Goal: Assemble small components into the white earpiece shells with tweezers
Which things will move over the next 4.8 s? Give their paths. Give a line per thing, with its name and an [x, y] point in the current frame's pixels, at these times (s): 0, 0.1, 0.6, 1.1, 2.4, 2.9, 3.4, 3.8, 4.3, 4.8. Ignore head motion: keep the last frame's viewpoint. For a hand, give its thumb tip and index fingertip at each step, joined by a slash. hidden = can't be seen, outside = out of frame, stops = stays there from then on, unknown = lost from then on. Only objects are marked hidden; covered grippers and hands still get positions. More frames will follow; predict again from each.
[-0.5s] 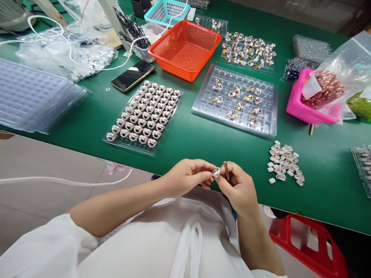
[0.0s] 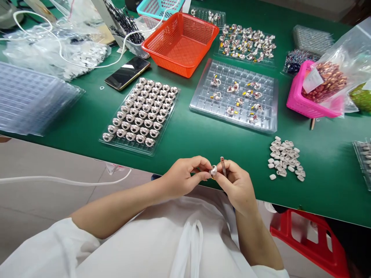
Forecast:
white earpiece shell: [213, 171] [213, 172] [212, 169] [211, 170] [209, 170] [208, 167] [208, 166] [206, 172] [209, 166] [212, 169]
metal tweezers: [223, 167] [223, 168] [224, 175] [223, 178] [218, 164] [223, 171] [206, 181] [209, 188] [254, 183] [252, 197]
left hand: [211, 175]/[211, 173] [210, 174]/[212, 174] [210, 173]/[211, 170] [213, 173]/[211, 171] [203, 172]/[209, 173] [206, 171]/[208, 169] [209, 166]/[208, 163] [212, 173]/[212, 171] [215, 168]/[215, 163] [217, 170]/[216, 165]
right hand: [214, 171]/[214, 175] [214, 171]/[215, 175] [216, 172]/[212, 174] [216, 175]/[212, 177] [212, 173]/[213, 176] [215, 171]/[210, 175] [214, 176]/[206, 174] [218, 181]/[208, 177] [236, 177]/[231, 169] [232, 187]/[236, 180]

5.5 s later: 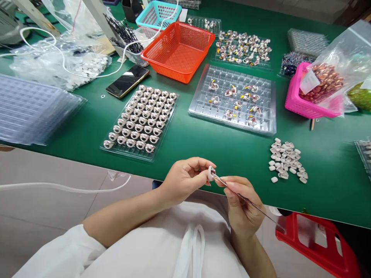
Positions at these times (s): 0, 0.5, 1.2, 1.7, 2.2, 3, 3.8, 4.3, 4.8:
white earpiece shell: [211, 174] [212, 176] [213, 178] [215, 179] [214, 181] [211, 181] [213, 174] [212, 176] [213, 178]
metal tweezers: [248, 202] [246, 192] [234, 178] [237, 174] [237, 178] [232, 175] [242, 173] [233, 171] [238, 177]
left hand: [217, 174]/[215, 170] [214, 177]/[216, 174] [216, 177]/[221, 173] [215, 178]/[224, 173] [216, 179]/[222, 175] [214, 181]/[218, 178] [219, 172]/[218, 168] [216, 174]/[216, 171] [217, 177]/[219, 171]
right hand: [228, 190]/[229, 187] [230, 188]/[230, 185] [213, 180]/[217, 178] [216, 176]/[221, 177] [215, 181]/[222, 182] [212, 180]/[222, 182] [227, 176]/[222, 178] [217, 178]/[216, 181] [220, 179]/[219, 183]

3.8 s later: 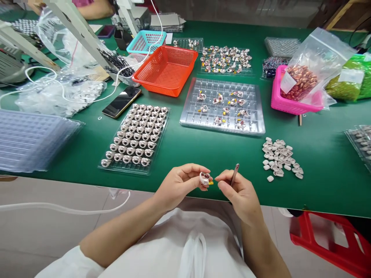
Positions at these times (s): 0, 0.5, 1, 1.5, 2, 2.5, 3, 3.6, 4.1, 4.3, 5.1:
white earpiece shell: [205, 180] [205, 182] [206, 184] [207, 186] [209, 186] [209, 187] [210, 187] [211, 186] [208, 187] stops
metal tweezers: [234, 175] [224, 175] [229, 180] [230, 179] [225, 178] [228, 179] [230, 190] [231, 180] [228, 183] [224, 180] [226, 179]
left hand: [209, 178]/[210, 174] [207, 180]/[208, 176] [209, 182]/[210, 177] [203, 184]/[211, 180] [204, 184]/[213, 181] [205, 184]/[210, 181] [207, 185]/[213, 182] [205, 184]/[213, 181] [205, 186]/[210, 183] [203, 188]/[210, 184] [205, 187]/[213, 181]
right hand: [220, 181]/[216, 182] [210, 183]/[210, 186] [212, 185]/[212, 188] [211, 186]/[213, 187] [210, 185]/[214, 185] [211, 186]/[212, 187] [213, 189]/[212, 188] [212, 185]/[212, 185] [211, 186]/[212, 186] [208, 189]/[209, 187] [210, 184]/[210, 183]

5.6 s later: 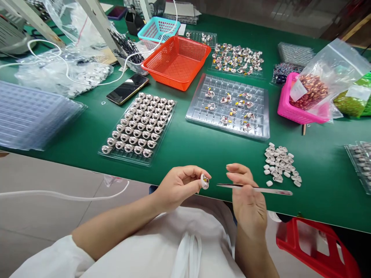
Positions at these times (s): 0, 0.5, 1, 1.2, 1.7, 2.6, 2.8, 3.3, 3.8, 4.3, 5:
white earpiece shell: [205, 181] [205, 182] [205, 187] [205, 189] [211, 185] [213, 179] [212, 179] [202, 179] [206, 184] [207, 187] [211, 187]
metal tweezers: [255, 189] [246, 195] [243, 185] [249, 193] [223, 195] [272, 187] [241, 191] [227, 184] [225, 185] [227, 187] [230, 180]
small white cap: hidden hidden hidden hidden hidden [262, 175] [228, 185] [210, 183] [210, 185] [211, 186] [213, 184]
left hand: [208, 184]/[210, 181] [206, 183]/[209, 180] [211, 191]/[211, 186] [212, 192]/[211, 188] [215, 187]/[215, 186] [217, 182]/[217, 181] [216, 181]/[217, 178] [208, 180]/[209, 182] [205, 184]/[215, 182] [205, 183]/[215, 177] [206, 182]/[218, 176]
right hand: [246, 186]/[229, 179] [236, 195]/[231, 187] [236, 185]/[229, 184] [233, 194]/[225, 192] [234, 211]/[226, 205] [263, 181]/[258, 177] [232, 189]/[230, 184] [214, 185]/[211, 181] [212, 186]/[210, 181] [213, 187]/[213, 182] [215, 184]/[214, 180]

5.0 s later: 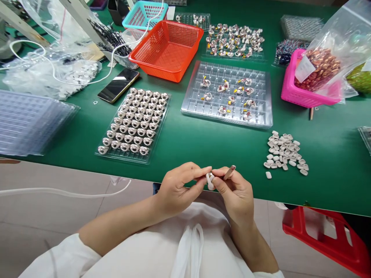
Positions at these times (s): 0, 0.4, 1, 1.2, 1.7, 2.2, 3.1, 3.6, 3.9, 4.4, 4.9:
metal tweezers: [229, 173] [227, 174] [227, 181] [221, 179] [227, 178] [227, 174] [230, 176] [229, 177] [225, 173] [228, 172] [222, 179]
left hand: [204, 177]/[216, 170] [204, 177]/[216, 172] [210, 178]/[215, 174] [212, 178]/[214, 172] [207, 179]/[215, 175] [205, 177]/[217, 172] [205, 173]/[215, 168] [205, 175]/[215, 168] [205, 177]/[219, 169] [207, 179]/[221, 169] [215, 177]/[218, 173]
right hand: [214, 178]/[213, 174] [214, 179]/[212, 175] [215, 182]/[216, 181] [215, 182]/[215, 180] [215, 182]/[213, 180] [216, 180]/[214, 178] [215, 178]/[215, 176] [216, 179]/[215, 176] [217, 178]/[213, 172] [218, 178]/[216, 174] [216, 184]/[212, 173]

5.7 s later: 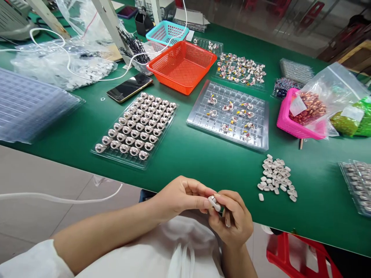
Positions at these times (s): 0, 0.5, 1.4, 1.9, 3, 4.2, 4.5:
white earpiece shell: [214, 203] [214, 202] [214, 202] [212, 200] [213, 205] [204, 212] [203, 213]
metal tweezers: [227, 218] [225, 214] [223, 215] [216, 214] [219, 226] [216, 208] [222, 213]
small white cap: [214, 201] [215, 200] [214, 199] [213, 198] [214, 202] [206, 207] [206, 208]
left hand: [216, 207]/[217, 197] [215, 207]/[217, 196] [216, 206]/[218, 196] [214, 203]/[218, 196] [214, 207]/[215, 197] [209, 211]/[208, 192] [207, 212]/[208, 196]
right hand: [213, 205]/[215, 198] [213, 204]/[214, 196] [213, 206]/[215, 195] [211, 205]/[213, 192] [211, 208]/[216, 199] [207, 212]/[202, 204] [207, 210]/[203, 207]

